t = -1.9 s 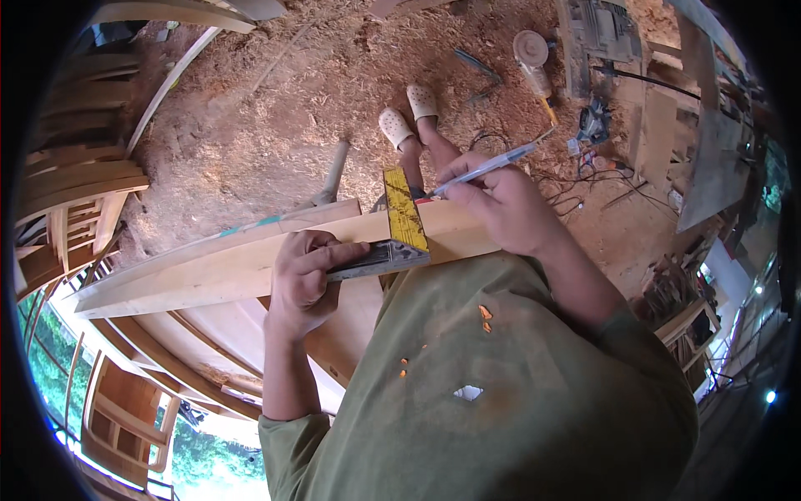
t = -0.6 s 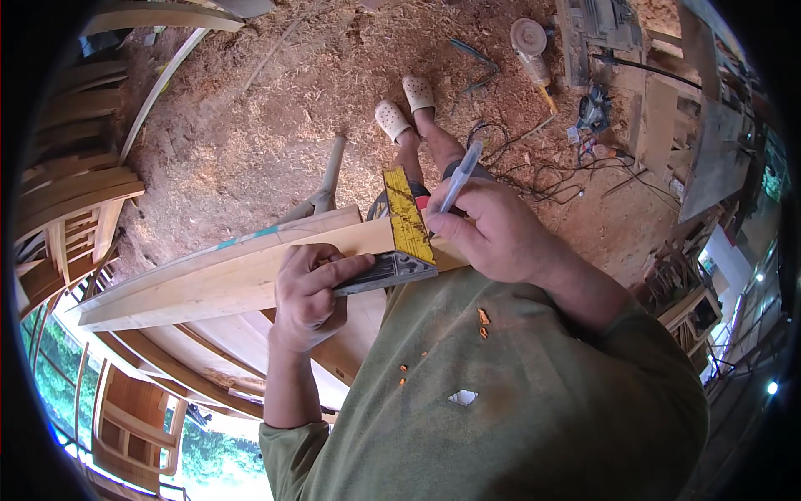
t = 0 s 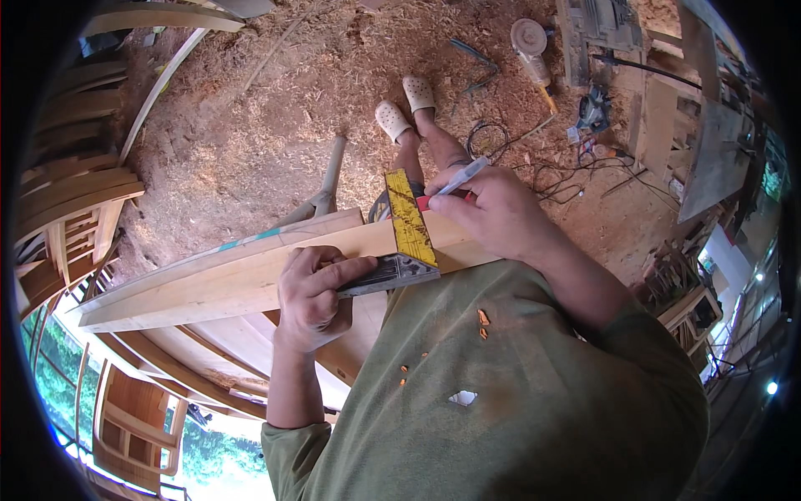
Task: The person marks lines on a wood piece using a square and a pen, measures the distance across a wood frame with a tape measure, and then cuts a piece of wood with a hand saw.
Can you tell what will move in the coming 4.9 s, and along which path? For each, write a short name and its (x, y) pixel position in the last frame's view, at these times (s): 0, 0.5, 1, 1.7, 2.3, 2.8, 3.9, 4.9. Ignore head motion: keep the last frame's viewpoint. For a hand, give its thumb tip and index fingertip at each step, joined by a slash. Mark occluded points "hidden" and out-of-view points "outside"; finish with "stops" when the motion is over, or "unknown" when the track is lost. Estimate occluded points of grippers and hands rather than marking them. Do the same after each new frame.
try square with yellow blade: (408, 248) (407, 247) (407, 248) (408, 247) (408, 247) (387, 236) (369, 403) (477, 396)
ballpoint pen: (458, 180) (456, 176) (455, 176) (452, 183) (458, 174) (548, 125) (404, 187) (469, 377)
left hand: (345, 273)/(354, 278) (343, 271)/(361, 283) (340, 270)/(359, 278) (343, 269)/(364, 283) (344, 269)/(360, 281) (324, 256)/(331, 232) (381, 362)/(374, 360) (492, 369)/(487, 369)
right hand: (442, 199)/(440, 194) (438, 203)/(433, 192) (437, 204)/(433, 195) (438, 205)/(433, 200) (436, 212)/(432, 206) (509, 149)/(490, 151) (393, 200)/(380, 194) (475, 379)/(473, 372)

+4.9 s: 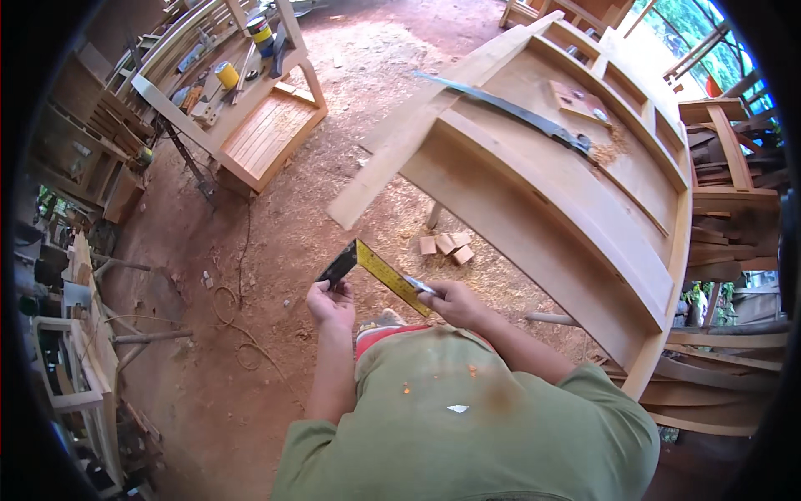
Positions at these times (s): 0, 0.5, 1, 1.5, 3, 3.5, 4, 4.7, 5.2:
try square with yellow blade: (372, 262) (260, 247) (255, 110) (231, 67) (259, 48) (259, 48) (259, 48) hidden hidden
ballpoint pen: (422, 287) (377, 153) (377, 158) (433, 203) hidden (283, 96) (345, 63) (407, 70) (363, 80)
tape measure: (252, 75) (252, 75) (252, 75) (252, 75) hidden (289, 98) (353, 87) (405, 90) (364, 110)
hand saw: (526, 116) (526, 116) (526, 116) (526, 116) (526, 116) (526, 116) (526, 116) (526, 116) (514, 132)
left hand: (323, 280)/(328, 273) (254, 266)/(250, 262) (273, 137)/(266, 140) (241, 89)/(240, 91) (264, 89)/(265, 89) (309, 90)/(311, 107) (363, 72)/(359, 87) (452, 75)/(457, 82) (507, 141)/(511, 139)
right hand: (421, 297)/(421, 296) (358, 162)/(351, 170) (360, 147)/(361, 143) (439, 181)/(450, 190) (319, 218)/(317, 224) (282, 89)/(300, 84) (333, 57)/(359, 55) (405, 58)/(411, 64) (376, 73)/(378, 80)

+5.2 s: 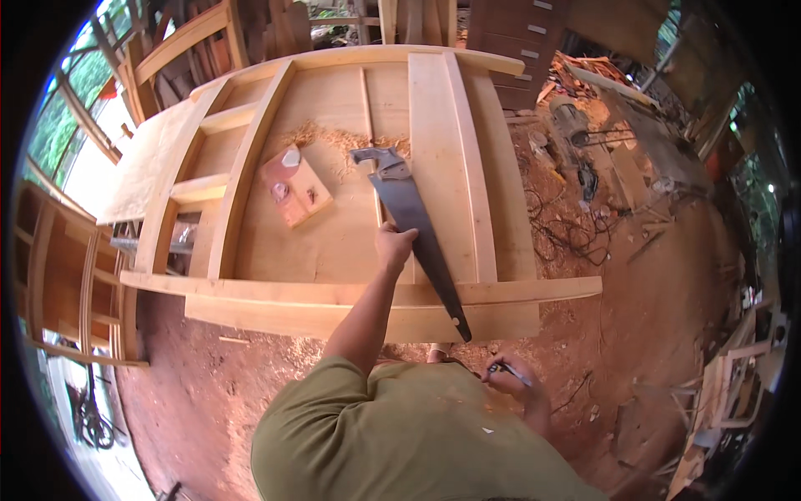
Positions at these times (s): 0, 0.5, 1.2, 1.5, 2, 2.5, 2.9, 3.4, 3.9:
ballpoint pen: (514, 373) (480, 361) (431, 341) (431, 348) (578, 310) (558, 329) (383, 330) (335, 310) (350, 308)
tape measure: (496, 369) (466, 356) (416, 330) (406, 347) (320, 341) (282, 349) (234, 335) (223, 333) (245, 320)
hand saw: (413, 225) (377, 172) (386, 176) stops
left hand: (415, 232)/(405, 232) (370, 173)/(364, 173) (425, 335)/(419, 330) (428, 359)/(426, 350) (198, 313)/(199, 315) (171, 301)/(181, 303) (179, 290)/(187, 293) (195, 287)/(196, 288) (198, 287)/(207, 292)
right hand: (493, 376)/(490, 372) (495, 363)/(492, 355) (418, 350)/(422, 319) (418, 358)/(414, 323) (569, 306)/(568, 303) (547, 326)/(549, 327) (376, 330)/(383, 328) (332, 315)/(342, 316) (349, 310)/(355, 309)

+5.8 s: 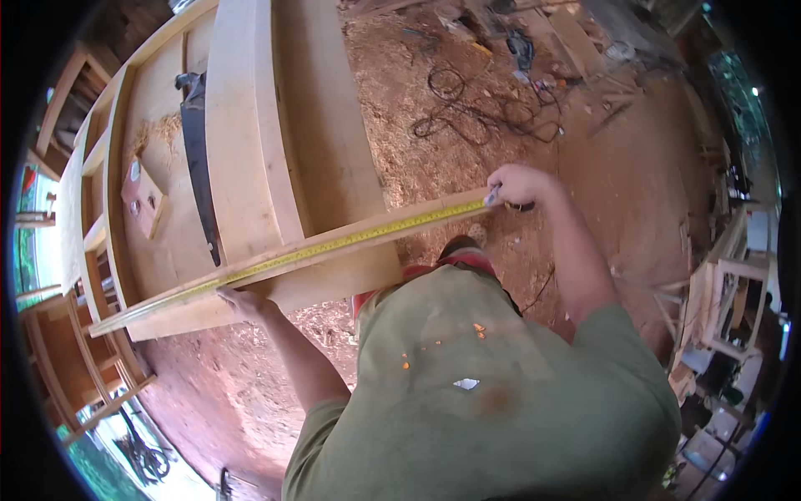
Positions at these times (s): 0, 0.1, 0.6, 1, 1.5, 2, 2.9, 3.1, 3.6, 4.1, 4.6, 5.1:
ballpoint pen: (492, 197) (489, 194) (473, 201) (482, 198) (487, 190) (469, 145) (464, 27) (474, 6) outside outside outside outside
tape measure: (357, 238) (365, 236) (372, 237) (383, 239) (364, 236) (302, 214) (323, 70) (323, 20) outside outside outside outside
left hand: (217, 287)/(219, 288) (232, 280)/(233, 283) (276, 263)/(272, 262) (286, 260)/(279, 263) (275, 267)/(264, 290) (165, 278)/(168, 288) (161, 170)/(155, 178) (164, 88)/(157, 92) (196, 14)/(189, 21) (188, 20)/(183, 26) (174, 19)/(170, 23) (165, 23)/(161, 26)
right hand: (489, 204)/(493, 196) (487, 206)/(493, 200) (471, 208)/(480, 205) (480, 208)/(489, 210) (486, 199)/(490, 193) (451, 158)/(458, 164) (465, 33)/(469, 41) (473, 12)/(477, 18) outside outside outside outside

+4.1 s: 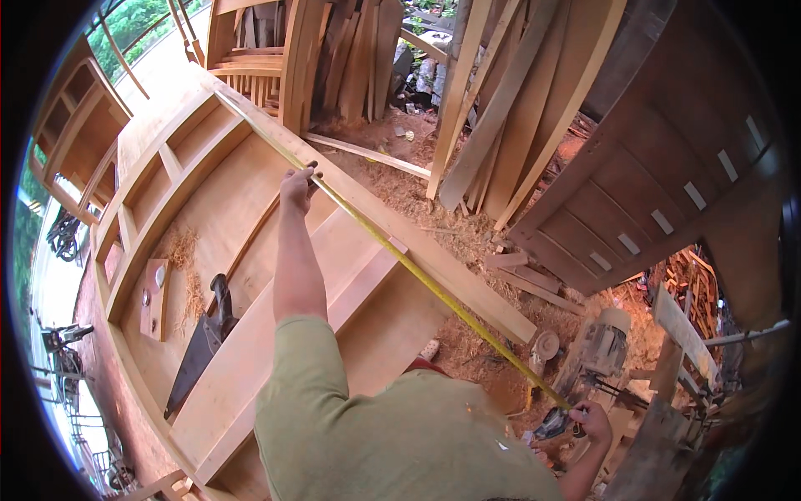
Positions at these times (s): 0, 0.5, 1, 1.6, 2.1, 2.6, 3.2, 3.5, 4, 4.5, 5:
ballpoint pen: (582, 412) (546, 361) (533, 357) (538, 351) (534, 350) (533, 349) (508, 326) (508, 332) (517, 342) (522, 335) (521, 335)
tape measure: (419, 273) (402, 244) (395, 239) (389, 234) (382, 228) (383, 230) (376, 223) (382, 230) (416, 266) (426, 267) (428, 268)
left hand: (310, 169)/(303, 168) (300, 148)/(296, 145) (289, 139)/(285, 137) (286, 143)/(279, 145) (279, 134)/(274, 137) (280, 139)/(278, 138) (284, 142)/(274, 144) (291, 143)/(280, 143) (296, 171)/(277, 170) (313, 172)/(301, 179) (312, 170)/(309, 177)
right hand: (570, 413)/(571, 413) (530, 357)/(531, 360) (519, 352)/(520, 356) (520, 347)/(522, 348) (516, 347)/(516, 349) (515, 345)/(516, 348) (492, 320)/(495, 327) (492, 323)/(495, 329) (509, 333)/(515, 342) (518, 331)/(527, 338) (522, 336)/(529, 339)

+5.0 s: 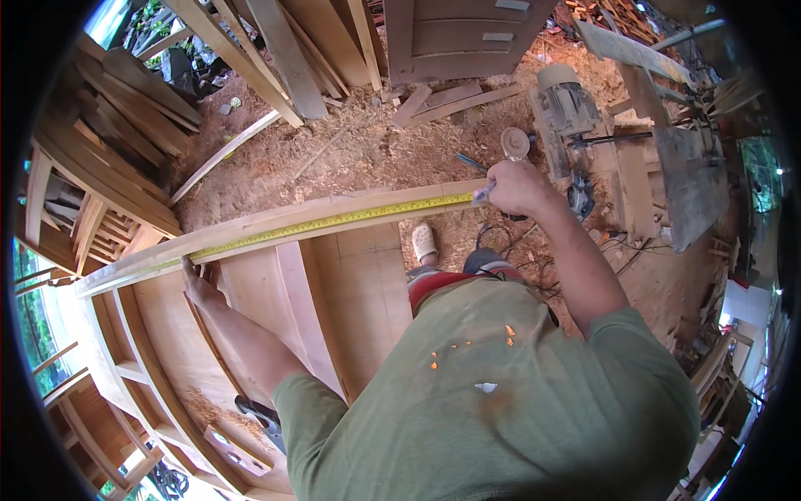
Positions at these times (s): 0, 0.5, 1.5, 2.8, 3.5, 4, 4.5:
ballpoint pen: (483, 193) (475, 190) (465, 189) (465, 453) outside outside outside
tape measure: (338, 220) (331, 217) (473, 241) (481, 467) outside outside outside
left hand: (184, 256)/(191, 257) (208, 251)/(203, 272) (448, 332)/(444, 331) (521, 443)/(520, 437) outside outside outside
right hand: (485, 195)/(494, 190) (479, 192)/(486, 187) (439, 221)/(444, 223) (450, 464)/(452, 458) outside outside outside

